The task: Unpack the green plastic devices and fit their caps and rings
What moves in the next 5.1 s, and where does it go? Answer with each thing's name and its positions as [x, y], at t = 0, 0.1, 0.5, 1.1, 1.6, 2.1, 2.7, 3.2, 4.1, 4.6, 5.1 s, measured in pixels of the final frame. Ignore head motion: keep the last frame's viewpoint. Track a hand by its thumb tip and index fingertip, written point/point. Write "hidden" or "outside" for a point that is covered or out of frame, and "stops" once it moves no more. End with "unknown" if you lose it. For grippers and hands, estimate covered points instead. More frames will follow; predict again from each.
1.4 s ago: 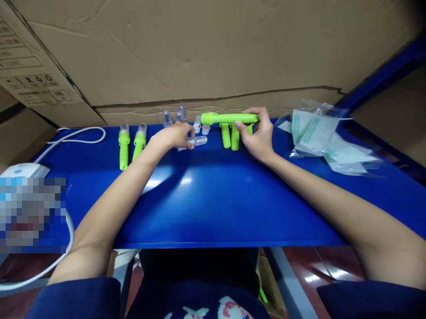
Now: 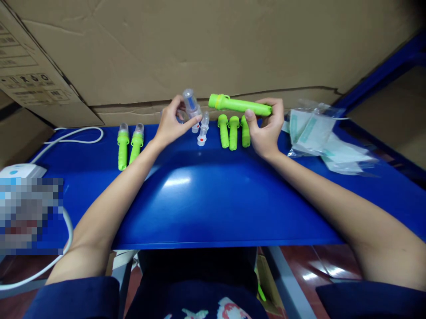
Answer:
green plastic device body: [240, 105] [238, 115] [221, 134] [221, 132] [218, 138] stops
green plastic device body: [136, 147] [136, 147] [136, 147] [136, 147] [136, 147] [162, 163] [183, 158] [178, 158] [196, 141] [189, 152] [192, 157]
clear domed cap: [191, 103] [188, 109] [178, 133] [182, 122] stops
clear domed cap: [139, 129] [139, 129] [139, 129] hidden hidden [148, 140] [163, 150] [165, 150] [176, 145] [172, 153] [175, 154]
small white translucent insert: [203, 133] [203, 133] [203, 133] [203, 133] [203, 133] [203, 133] [201, 136] [200, 132] [196, 124] stops
left hand: [201, 121]/[193, 106] [196, 126]/[189, 112] [179, 146]/[177, 136] [169, 133]/[165, 135] [162, 125]/[157, 120] [159, 136]/[148, 144] [166, 156]/[169, 151] [177, 161]/[177, 151] [186, 150]/[185, 142] [181, 142]/[177, 158] [181, 147]/[173, 159]
right hand: [247, 114]/[251, 102] [243, 118]/[248, 107] [219, 142]/[218, 139] [215, 148]/[219, 141] [220, 142]/[220, 143] [220, 146]/[222, 150] [201, 139]/[197, 125] [197, 122]/[196, 118] [211, 126]/[205, 147] [220, 121]/[213, 142] [216, 144]/[217, 145]

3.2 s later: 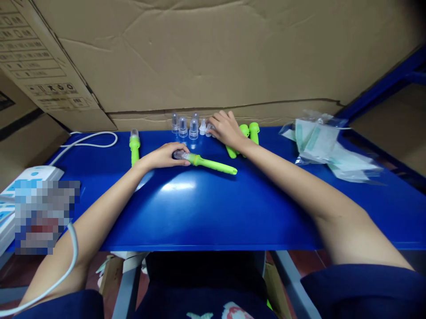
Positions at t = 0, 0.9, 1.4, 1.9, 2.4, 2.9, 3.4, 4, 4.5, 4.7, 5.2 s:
green plastic device body: [212, 165] [236, 147] [234, 153] [229, 158] [229, 162] [244, 138] [261, 122] [260, 122] [259, 123] [273, 118] [271, 132]
clear domed cap: [181, 155] [199, 157] [203, 171] [202, 167] [207, 173] [199, 165] [207, 143] [224, 123] [197, 143] [188, 139] [186, 139]
small white translucent insert: hidden hidden hidden hidden hidden [194, 144] [208, 142] [213, 135] stops
left hand: [190, 165]/[189, 156] [201, 155]/[199, 148] [199, 148]/[191, 163] [197, 152]/[186, 163] [201, 154]/[187, 166] [190, 139]/[188, 146] [201, 140]/[195, 133] [213, 123]/[210, 112] [187, 133]/[180, 124] [182, 133]/[175, 123] [152, 132]/[144, 124]
right hand: [208, 129]/[206, 125] [229, 134]/[218, 153] [237, 130]/[227, 149] [232, 151]/[230, 151] [227, 152]/[227, 149] [247, 134]/[246, 130] [263, 119]/[262, 118] [265, 118]/[262, 117] [264, 117]/[264, 117] [271, 115]/[276, 116] [263, 135]/[272, 129]

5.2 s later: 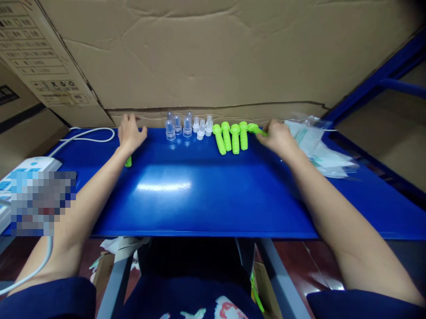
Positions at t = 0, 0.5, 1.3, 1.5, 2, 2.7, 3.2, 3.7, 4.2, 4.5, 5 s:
green plastic device body: [258, 130] [253, 138] stops
green plastic device body: [128, 160] [140, 156] [220, 136] [214, 140] [207, 145] [214, 137] [225, 127] [236, 118] [238, 118] [238, 118] [241, 117]
clear domed cap: [130, 132] [134, 135] [187, 140] [184, 145] [176, 149] [176, 148] [179, 156] [172, 140] [193, 129] [194, 125] [177, 132]
small white translucent insert: hidden hidden hidden hidden hidden hidden [188, 150] [180, 136] [197, 137] stops
left hand: [148, 128]/[141, 121] [141, 138]/[129, 130] [199, 144]/[192, 139] [192, 137]/[184, 152] [186, 139]/[178, 156] [186, 135]/[182, 153] [190, 141]/[194, 147] [180, 140]/[176, 134] [200, 137]/[195, 126] [202, 127]/[197, 119] [178, 133]/[175, 124]
right hand: [252, 134]/[261, 128] [252, 134]/[257, 132] [231, 123]/[232, 134] [224, 133]/[225, 135] [219, 142]/[221, 142] [227, 134]/[228, 129] [238, 121]/[238, 107] [254, 113]/[250, 103] [252, 114]/[252, 104] [252, 113]/[253, 104] [251, 109]/[254, 99]

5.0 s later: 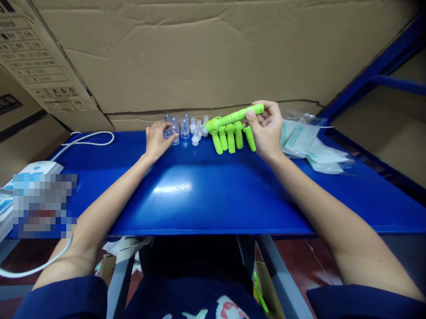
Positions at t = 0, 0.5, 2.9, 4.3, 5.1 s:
green plastic device body: [235, 117] [258, 113] [257, 136] stops
left hand: [176, 134]/[172, 126] [179, 132]/[175, 122] [188, 144]/[191, 132] [198, 131]/[192, 121] [196, 132]/[195, 125]
right hand: [245, 109]/[248, 100] [260, 116]/[264, 109] unknown

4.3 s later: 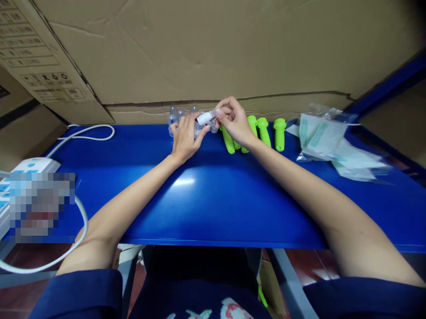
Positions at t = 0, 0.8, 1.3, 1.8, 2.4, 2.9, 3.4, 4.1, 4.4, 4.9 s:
green plastic device body: [228, 140] [228, 140] [228, 140] [224, 137] [217, 131] [216, 143] [219, 150] [250, 120] [247, 123] [221, 140]
small white translucent insert: [206, 117] [204, 122] [198, 98] [184, 110] [186, 117] [179, 126] [183, 130] [212, 144] hidden hidden
left hand: [210, 128]/[201, 115] [206, 128]/[204, 120] [196, 106]/[198, 94] [186, 116]/[185, 108] [191, 125]/[186, 111] [182, 129]/[174, 110] [184, 129]/[174, 121] [210, 148]/[215, 134] [211, 134]/[216, 119] [216, 148]/[215, 132]
right hand: [215, 110]/[213, 111] [207, 111]/[206, 119] [224, 117]/[224, 115] unknown

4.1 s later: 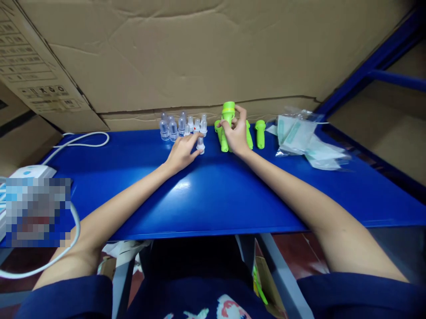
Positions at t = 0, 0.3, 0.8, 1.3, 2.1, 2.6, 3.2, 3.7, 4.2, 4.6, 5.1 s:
green plastic device body: [227, 122] [225, 124] [203, 140] [195, 154] [194, 151] [193, 155] [190, 159] [218, 155] [225, 160] [223, 165] [213, 165]
left hand: [199, 149]/[203, 136] [200, 136]/[203, 123] [203, 148]/[202, 134] [193, 159]/[192, 155] [188, 151]/[187, 150] [189, 155]/[189, 146] [184, 155]/[194, 152] [120, 166]/[106, 150] [111, 169]/[97, 159] [88, 168]/[79, 163] [107, 165]/[102, 162]
right hand: [220, 119]/[230, 108] [219, 121]/[227, 108] [204, 148]/[200, 130] [199, 160]/[193, 144] [196, 156]/[191, 143] [198, 160]/[192, 148] [197, 165]/[194, 157] [221, 165]/[215, 153] [227, 170]/[222, 157] [226, 174]/[218, 162] [216, 174]/[208, 162]

